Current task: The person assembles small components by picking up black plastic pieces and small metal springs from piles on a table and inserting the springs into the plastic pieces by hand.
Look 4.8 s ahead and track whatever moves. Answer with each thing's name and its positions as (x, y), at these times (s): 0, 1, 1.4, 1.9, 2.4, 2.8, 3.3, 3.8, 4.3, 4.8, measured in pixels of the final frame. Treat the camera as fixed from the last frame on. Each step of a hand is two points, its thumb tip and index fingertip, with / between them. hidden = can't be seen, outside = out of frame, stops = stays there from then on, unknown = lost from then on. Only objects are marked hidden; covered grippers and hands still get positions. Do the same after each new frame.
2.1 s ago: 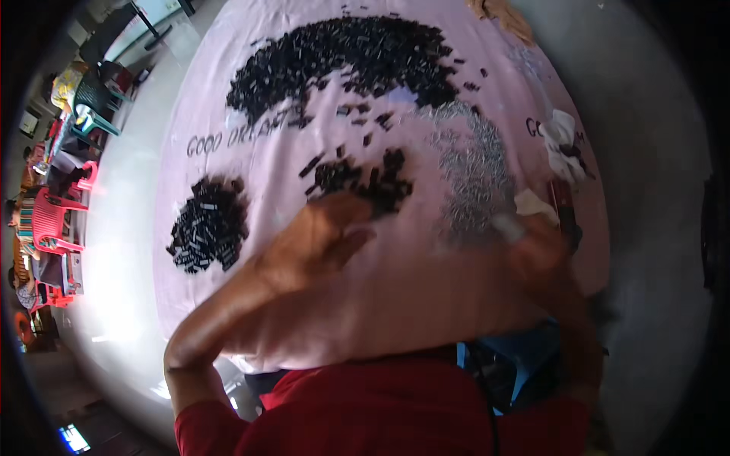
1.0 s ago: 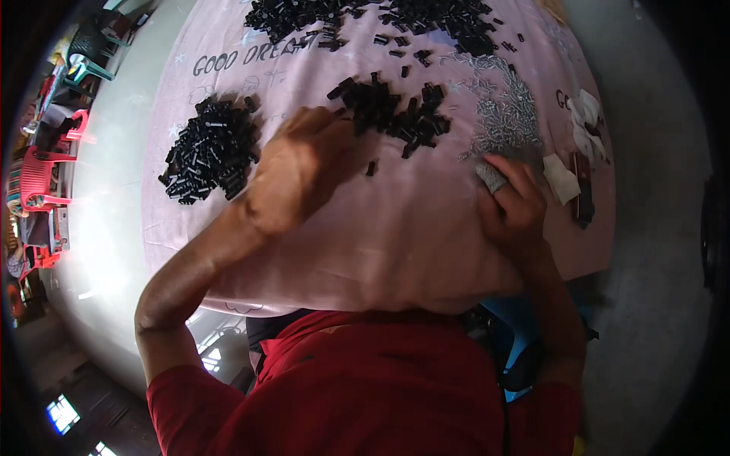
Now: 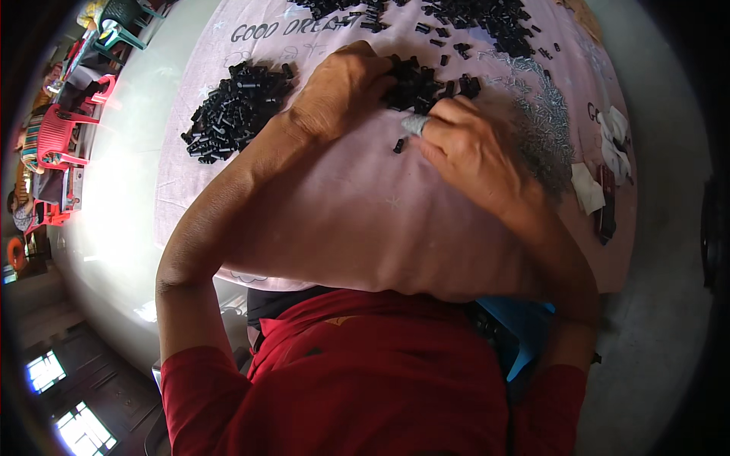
small black plastic piece: hidden hidden hidden hidden (402, 79) (417, 110) (437, 119) (442, 128) (442, 122) (448, 128)
small metal spring: hidden hidden hidden hidden (470, 111) (449, 123) (449, 128) (449, 129) (457, 123) (455, 129)
left hand: (388, 81)/(385, 72) (406, 141)/(404, 124) (392, 78)/(388, 64) (399, 90)/(397, 78) (397, 76)/(405, 80) (408, 97)/(422, 103) (423, 103)/(432, 113) (431, 116)/(433, 118) (429, 117)/(435, 117) (432, 122)/(440, 119)
right hand: (424, 141)/(435, 143) (493, 108)/(502, 107) (494, 105)/(501, 107) (486, 113)/(489, 109) (475, 118)/(478, 118) (457, 133)/(454, 116) (457, 134)/(455, 113) (457, 133)/(458, 119) (467, 126)/(471, 113) (467, 131)/(466, 120)

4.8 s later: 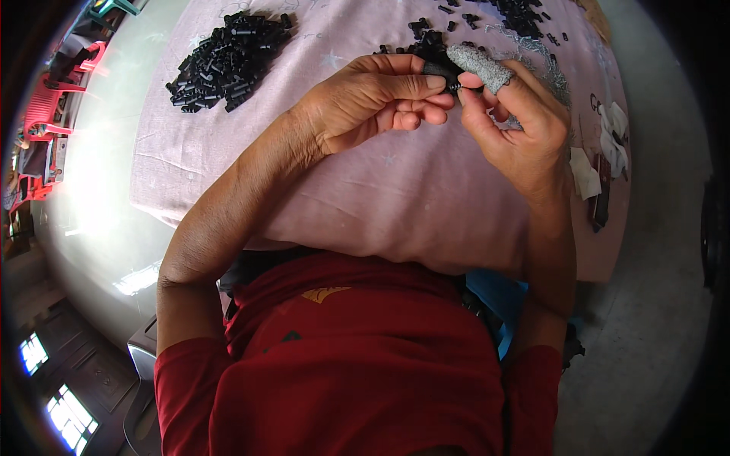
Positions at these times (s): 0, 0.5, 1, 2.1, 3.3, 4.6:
small black plastic piece: (449, 87) (451, 84) (387, 25) (437, 69) (440, 67) (444, 76)
small black plastic cap: hidden hidden hidden (445, 70) (454, 68) (463, 65)
left hand: (434, 79)/(441, 78) (433, 74)/(446, 76) (371, 18)/(392, 26) (422, 63)/(433, 67) (424, 64)/(434, 66) (428, 71)/(437, 72)
right hand: (471, 91)/(472, 78) (466, 86)/(459, 62) (423, 97)/(422, 92) (455, 74)/(446, 64) (463, 70)/(456, 57) (473, 68)/(468, 50)

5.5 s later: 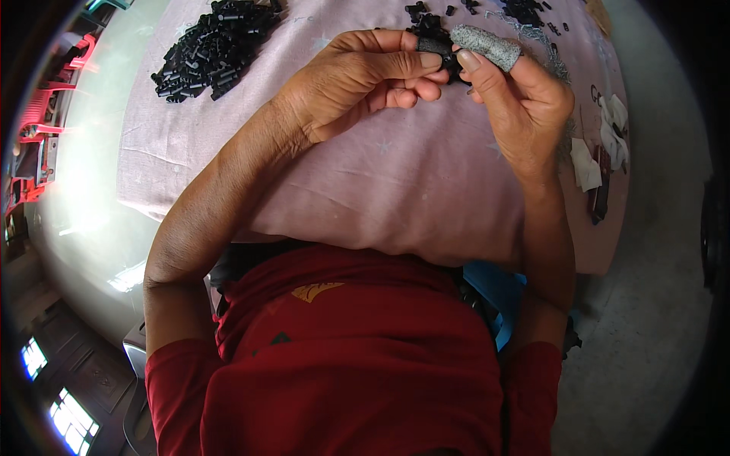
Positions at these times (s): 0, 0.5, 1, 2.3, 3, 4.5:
right hand: (466, 57)/(464, 42) (468, 61)/(463, 42) (472, 55)/(464, 34) (436, 77)/(452, 44) (439, 79)/(454, 40) (438, 75)/(453, 57)

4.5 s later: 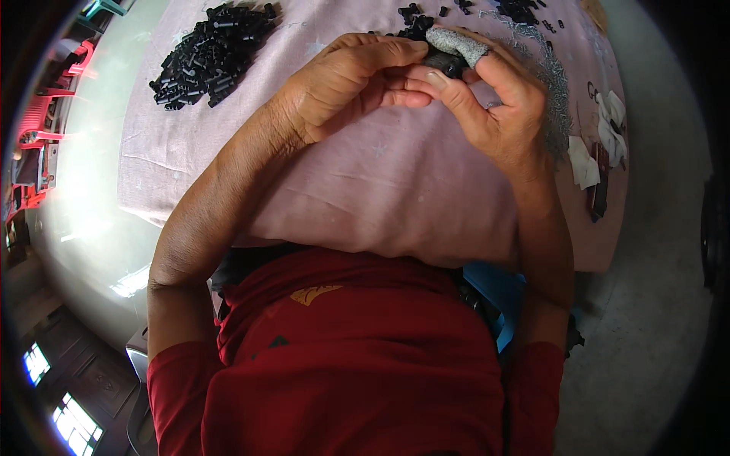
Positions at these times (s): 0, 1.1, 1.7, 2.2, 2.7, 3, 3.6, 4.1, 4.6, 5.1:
left hand: (415, 44)/(439, 59) (309, 35)/(314, 19) (344, 57)/(350, 39) (376, 75)/(374, 56) (382, 70)/(383, 55) (398, 76)/(394, 58) (400, 70)/(380, 63) (386, 62)/(384, 45) (391, 50)/(395, 30) (390, 57)/(387, 41)
right hand: (429, 76)/(444, 58) (445, 70)/(450, 54) (434, 60)/(433, 59) (423, 81)/(428, 73) (446, 82)/(451, 84) (478, 61)/(487, 61) (487, 64)/(498, 65) (476, 70)/(489, 74) stops

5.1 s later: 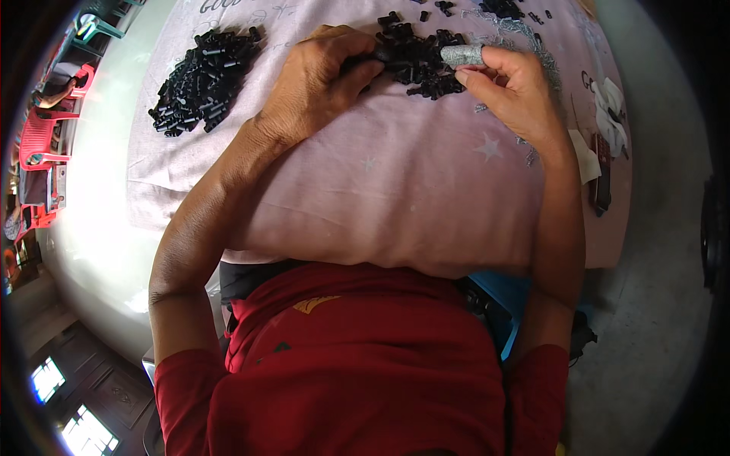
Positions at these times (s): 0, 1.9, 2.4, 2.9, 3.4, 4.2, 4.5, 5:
left hand: (376, 69)/(372, 53) (362, 53)/(361, 55) (383, 82)/(385, 66) (382, 77)/(384, 59) (377, 75)/(377, 60) (367, 72)/(365, 60) (372, 78)/(367, 66) (375, 67)/(375, 48)
right hand: (465, 73)/(473, 78) (461, 30)/(474, 34) (461, 63)/(477, 68) (450, 61)/(460, 58) (458, 61)/(475, 60) (447, 50)/(468, 58) (438, 60)/(454, 68) (442, 65)/(448, 68)

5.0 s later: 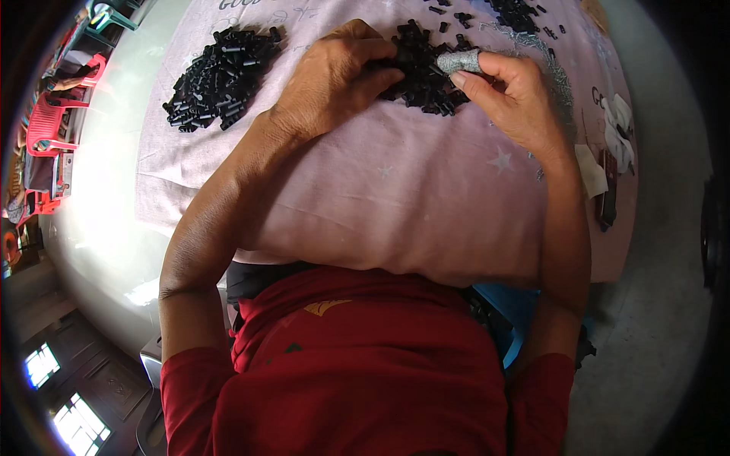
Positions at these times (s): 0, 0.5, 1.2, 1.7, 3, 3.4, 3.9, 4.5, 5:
small black plastic piece: hidden hidden (399, 67) (412, 77) (418, 78) (419, 78) (373, 39) (379, 43) (391, 55)
small metal spring: (449, 75) (444, 79) (433, 71) (422, 80) (422, 80) (419, 81) hidden hidden hidden
left hand: (393, 75)/(394, 56) (397, 74)/(393, 54) (392, 48)/(400, 66) (408, 61)/(418, 76) (401, 71)/(415, 71) (404, 73)/(420, 76) (358, 32)/(378, 33) (363, 35)/(385, 36) (374, 48)/(396, 43)
right hand: (459, 76)/(464, 79) (452, 82)/(457, 83) (446, 73)/(440, 66) (434, 81)/(431, 72) (435, 78)/(437, 68) (428, 80)/(428, 63) (435, 97)/(439, 87) (445, 86)/(451, 82) (430, 99)/(434, 101)

